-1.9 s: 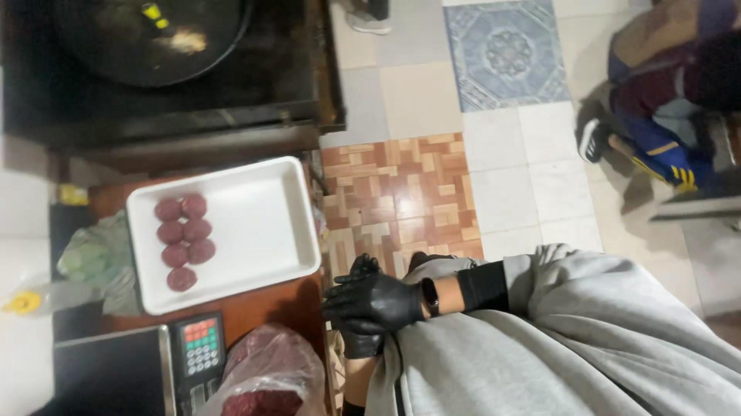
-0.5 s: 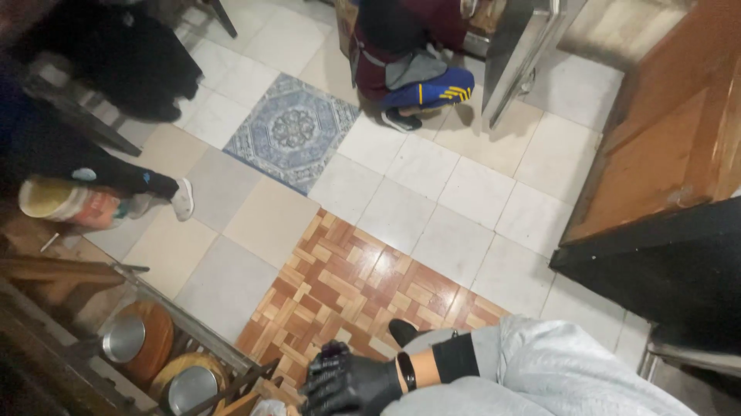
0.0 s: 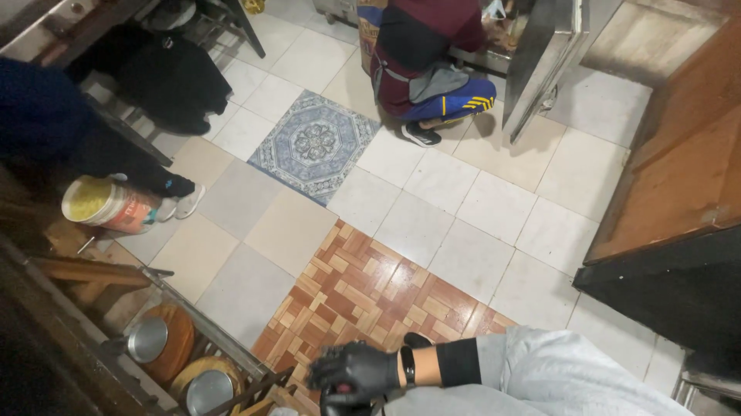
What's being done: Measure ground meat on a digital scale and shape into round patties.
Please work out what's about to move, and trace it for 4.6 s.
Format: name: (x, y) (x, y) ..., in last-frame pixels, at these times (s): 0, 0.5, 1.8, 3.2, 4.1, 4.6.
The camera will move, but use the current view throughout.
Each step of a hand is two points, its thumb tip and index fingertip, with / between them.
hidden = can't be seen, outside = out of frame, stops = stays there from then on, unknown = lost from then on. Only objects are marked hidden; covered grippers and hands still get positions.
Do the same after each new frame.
round ground meat patty: (344, 387) hidden hidden outside outside outside
left hand: outside/(308, 414) outside outside outside outside outside
right hand: (331, 398)/(317, 393) outside outside outside outside outside

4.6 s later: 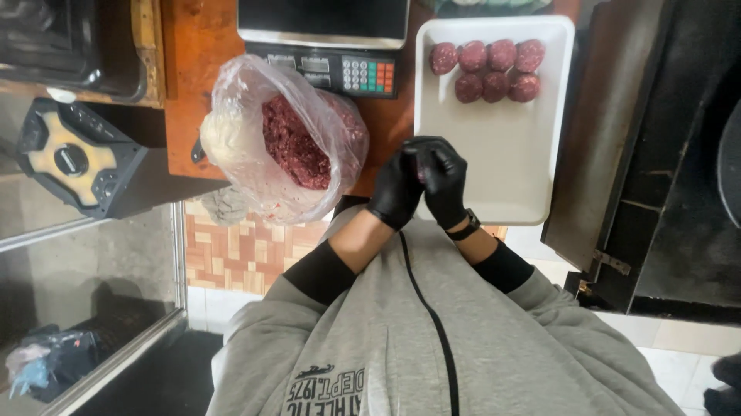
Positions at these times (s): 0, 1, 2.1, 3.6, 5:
round ground meat patty: (421, 173) hidden (430, 92) stops
clear plastic bag of ground meat: (289, 139) (289, 139) (271, 147) (271, 149) (259, 149)
round ground meat patty: hidden hidden hidden (294, 144) outside
left hand: (423, 162)/(425, 151) (380, 195)/(405, 192) (212, 136)/(206, 131) (200, 147)/(197, 144) (304, 161)/(303, 151)
right hand: (418, 157)/(411, 149) (434, 108)/(434, 77) (284, 126)/(288, 125) (293, 132)/(289, 120) (280, 157)/(274, 133)

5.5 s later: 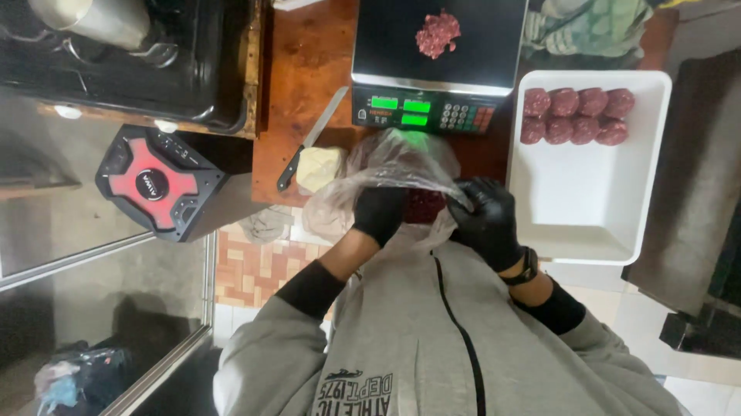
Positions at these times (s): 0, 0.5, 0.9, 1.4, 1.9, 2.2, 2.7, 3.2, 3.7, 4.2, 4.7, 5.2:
small clump of ground meat: hidden hidden hidden (383, 228) (395, 229) (403, 231) (459, 120) (442, 52) hidden hidden hidden hidden
small clump of ground meat: hidden hidden hidden hidden hidden hidden (391, 231) (398, 220) (384, 120) (405, 36) (400, 24) (378, 19)
left hand: (398, 204)/(394, 203) (390, 191)/(390, 184) (384, 193)/(385, 183) (383, 227)/(392, 209) (383, 230)/(393, 209) (394, 228)/(400, 217) (377, 225)/(383, 215) (379, 223)/(387, 207) (383, 129)/(383, 110) (408, 38)/(409, 34) (403, 25)/(400, 16) (390, 31)/(381, 4)
right hand: (449, 201)/(452, 189) (458, 197)/(458, 189) (454, 202)/(454, 188) (391, 251)/(383, 226) (394, 238)/(395, 213) (407, 236)/(403, 218) (462, 127)/(464, 110) (499, 107)/(498, 91) (477, 227)/(474, 215) (513, 247)/(517, 231) (513, 247)/(516, 233) (506, 249)/(508, 234)

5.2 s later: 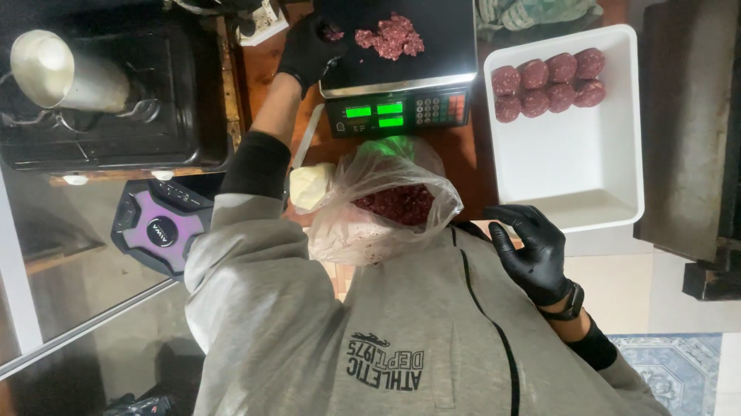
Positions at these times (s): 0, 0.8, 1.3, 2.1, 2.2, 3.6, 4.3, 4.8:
round ground meat patty: (395, 37) (395, 37) (395, 37) (401, 39) (401, 38) (563, 194) (583, 195) (595, 196)
small clump of ground meat: (333, 35) (362, 45) (362, 45) hidden hidden hidden hidden hidden
left hand: (348, 43)/(334, 19) (333, 57)/(330, 45) (398, 220)/(405, 209) (383, 39)/(354, 11) (400, 39)/(367, 7) (564, 186)/(576, 165) (551, 160)/(583, 157) (556, 168)/(570, 156)
right hand: (493, 226)/(491, 210) (500, 224)/(499, 208) (498, 220)/(496, 205) (538, 228)/(535, 215) (541, 228)/(538, 215) (552, 154)/(528, 158) (589, 180)/(569, 147) (609, 180)/(585, 164)

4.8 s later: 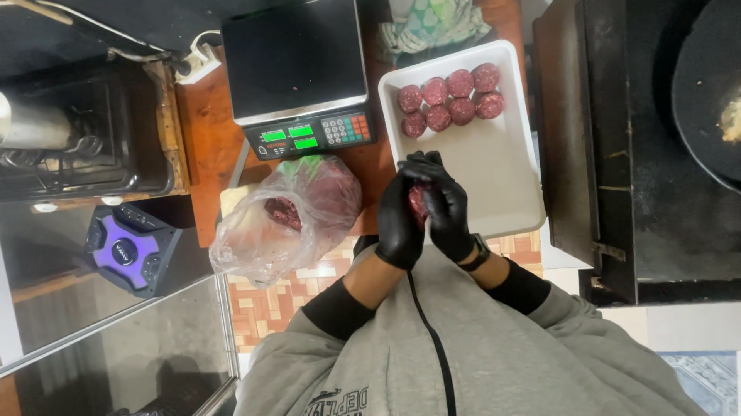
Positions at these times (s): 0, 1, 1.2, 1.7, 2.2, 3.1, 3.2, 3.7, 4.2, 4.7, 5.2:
round ground meat patty: (418, 202) (418, 210) (421, 217) (488, 147) (479, 140) stops
loose portion of ground meat: hidden hidden hidden hidden hidden hidden hidden hidden (257, 216) (273, 226) (245, 167)
left hand: (407, 177)/(424, 166) (392, 183)/(416, 175) (390, 186)/(418, 173) (269, 210)/(291, 218) (281, 181)/(289, 175) (287, 175)/(298, 168) (288, 180)/(298, 172) (301, 207)/(311, 196) (262, 202)/(274, 188) (270, 214)/(281, 199) (222, 147)/(234, 149)
right hand: (426, 187)/(410, 172) (394, 206)/(399, 191) (404, 203)/(408, 201) (480, 145)/(483, 147) (467, 155)/(474, 136) (445, 180)/(446, 172) (441, 178)/(441, 171) (396, 172)/(388, 164) (238, 249)/(225, 227) (265, 239)/(253, 228) (275, 246)/(263, 238)

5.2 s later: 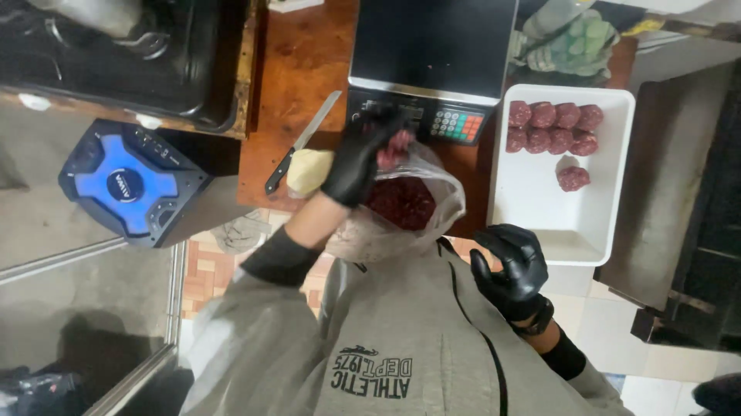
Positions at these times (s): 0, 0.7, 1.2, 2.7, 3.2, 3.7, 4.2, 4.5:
loose portion of ground meat: (394, 144) (421, 85) (440, 45) stops
small clump of ground meat: hidden hidden hidden (396, 176) (400, 41) (397, 48) (430, 41) (430, 41)
left hand: (397, 120)/(404, 125) (442, 44)/(444, 18) (382, 25)/(383, 16) (386, 182)/(395, 168) (401, 38)/(395, 36) (394, 32)/(390, 27) (402, 160)/(414, 151) (392, 180)/(417, 172)
right hand: (468, 247)/(478, 239) (540, 261)/(548, 246) (534, 254)/(539, 240) (509, 244)/(509, 237) (525, 256)/(524, 243) (525, 253)/(525, 241) (521, 251)/(521, 239) (516, 249)/(516, 239)

